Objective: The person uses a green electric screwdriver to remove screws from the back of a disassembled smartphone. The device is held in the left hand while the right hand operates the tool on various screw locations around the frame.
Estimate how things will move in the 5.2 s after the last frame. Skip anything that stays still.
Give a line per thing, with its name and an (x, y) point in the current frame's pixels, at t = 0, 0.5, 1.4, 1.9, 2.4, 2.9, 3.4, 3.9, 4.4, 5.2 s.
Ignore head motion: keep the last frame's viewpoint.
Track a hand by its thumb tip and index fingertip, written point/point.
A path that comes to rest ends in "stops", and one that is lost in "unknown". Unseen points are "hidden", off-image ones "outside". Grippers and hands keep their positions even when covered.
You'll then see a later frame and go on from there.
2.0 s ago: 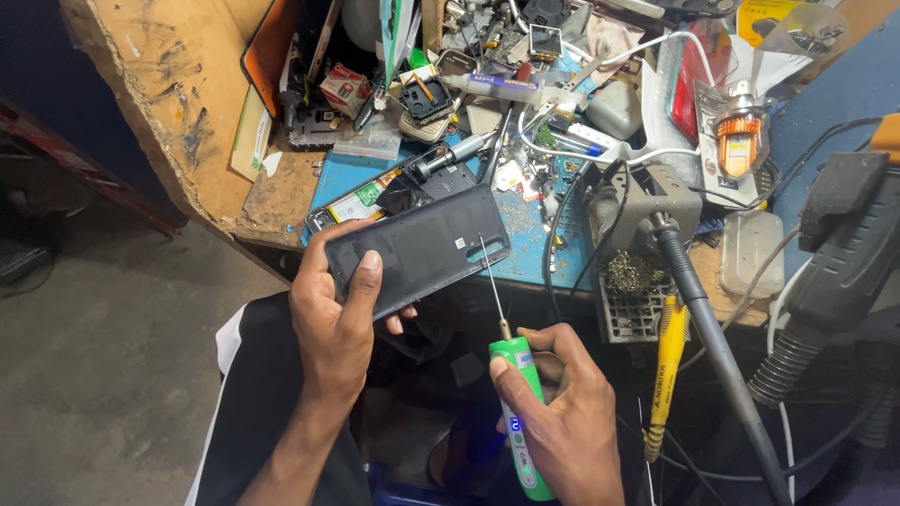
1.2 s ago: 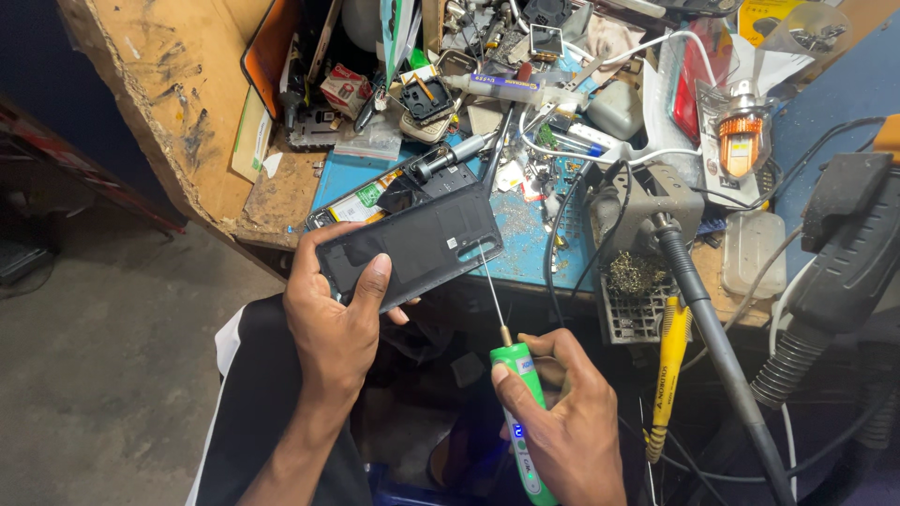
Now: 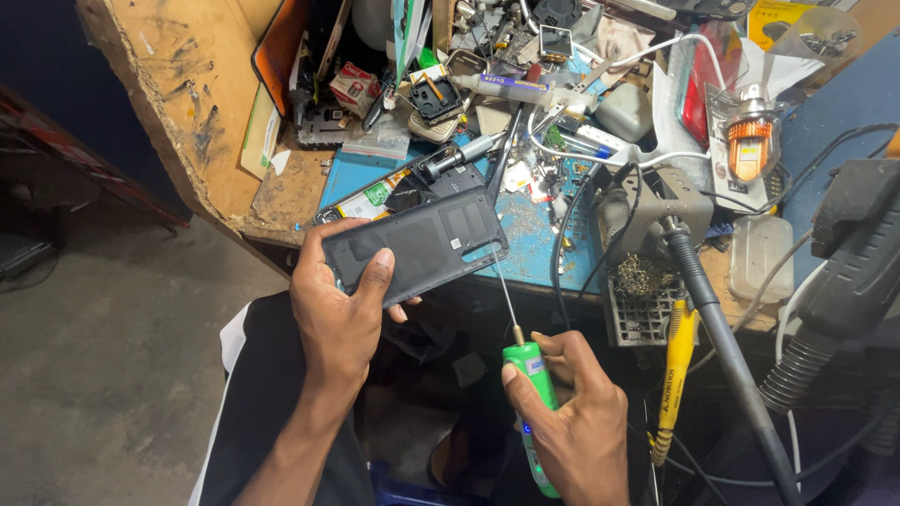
black smartphone back cover: (415, 252) (415, 249) (417, 250) (419, 247) (416, 245) (414, 246) (416, 246) (417, 248) (416, 247) (454, 296)
green electric screwdriver: (533, 395) (535, 393) (526, 398) (525, 395) (528, 391) (526, 396) (535, 390) (547, 387) (540, 390) (517, 384)
left hand: (392, 251)/(368, 224) (390, 250)/(368, 225) (394, 250)/(371, 222) (395, 250)/(372, 225) (392, 249)/(368, 221) (391, 249)/(367, 223) (393, 249)/(371, 224) (394, 252)/(369, 224) (393, 248)/(368, 223) (440, 304)/(435, 289)
right hand: (509, 366)/(531, 342) (507, 367)/(531, 354) (496, 377)/(520, 352) (491, 371)/(519, 357) (499, 365)/(525, 351) (495, 375)/(520, 347) (503, 365)/(530, 345) (517, 359)/(545, 345) (509, 359)/(537, 346) (491, 355)/(507, 330)

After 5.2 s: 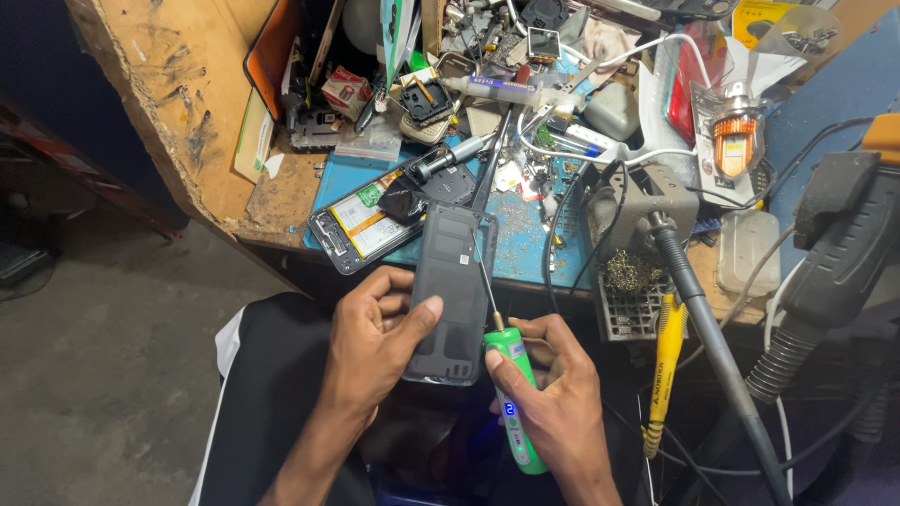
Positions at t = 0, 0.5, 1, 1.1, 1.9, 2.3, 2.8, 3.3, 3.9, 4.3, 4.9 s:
black smartphone back cover: (450, 295) (429, 285) (429, 282) (427, 282) (429, 280) (428, 281) (429, 281) (429, 282) (416, 271) (418, 260) (411, 243)
green electric screwdriver: (513, 382) (521, 391) (515, 397) (513, 397) (505, 403) (506, 400) (503, 398) (507, 396) (516, 396) (516, 394) (523, 393)
left hand: (436, 303)/(431, 288) (420, 285)/(402, 250) (421, 284)/(403, 255) (420, 283)/(402, 253) (420, 283)/(402, 254) (421, 283)/(403, 253) (424, 284)/(406, 256) (423, 284)/(407, 256) (406, 299)/(394, 216) (406, 287)/(389, 226) (381, 240)/(389, 235)
right hand: (487, 353)/(503, 329) (495, 370)/(513, 338) (485, 369)/(510, 351) (483, 373)/(508, 355) (474, 379)/(499, 354) (476, 374)/(501, 351) (472, 373)/(497, 348) (477, 370)/(503, 348) (489, 369)/(512, 355) (485, 365)/(508, 350) (497, 360)/(522, 339)

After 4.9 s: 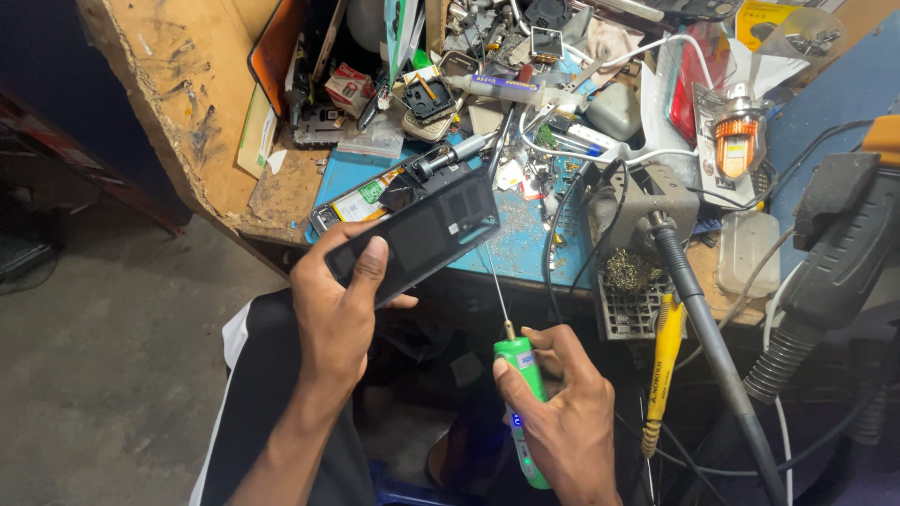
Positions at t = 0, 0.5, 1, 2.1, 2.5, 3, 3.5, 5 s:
green electric screwdriver: (523, 391) (518, 407) (507, 421) (508, 418) (510, 416) (504, 418) stops
left hand: (384, 237)/(392, 232) (378, 229)/(369, 226) (383, 229)/(371, 228) stops
right hand: (498, 358)/(523, 337) (488, 380)/(514, 357) (475, 396)/(499, 365) (475, 395)/(501, 373) (473, 389)/(502, 369) (472, 396)/(497, 374) (467, 394)/(491, 365) (468, 393)/(494, 366)

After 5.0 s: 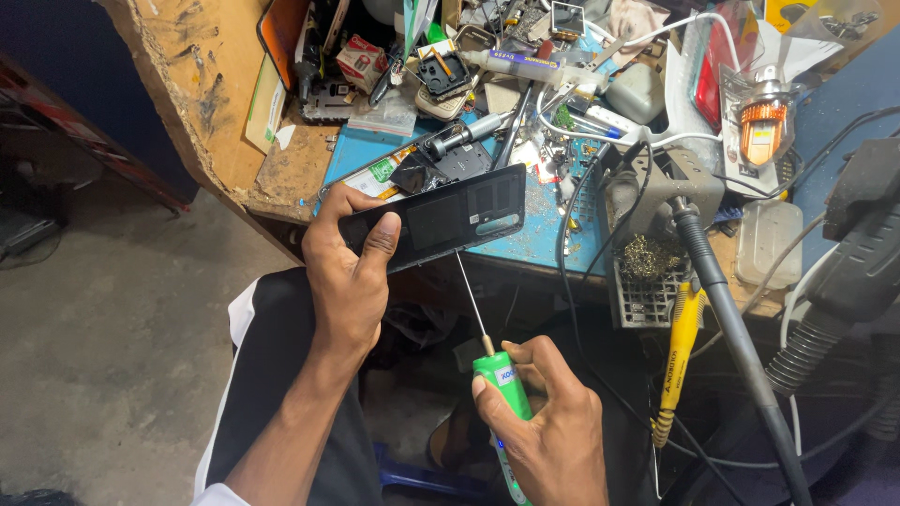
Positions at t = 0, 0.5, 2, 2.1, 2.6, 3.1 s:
right hand: (477, 378)/(502, 353) (474, 381)/(499, 348) (465, 386)/(494, 366) (484, 369)/(512, 355) stops

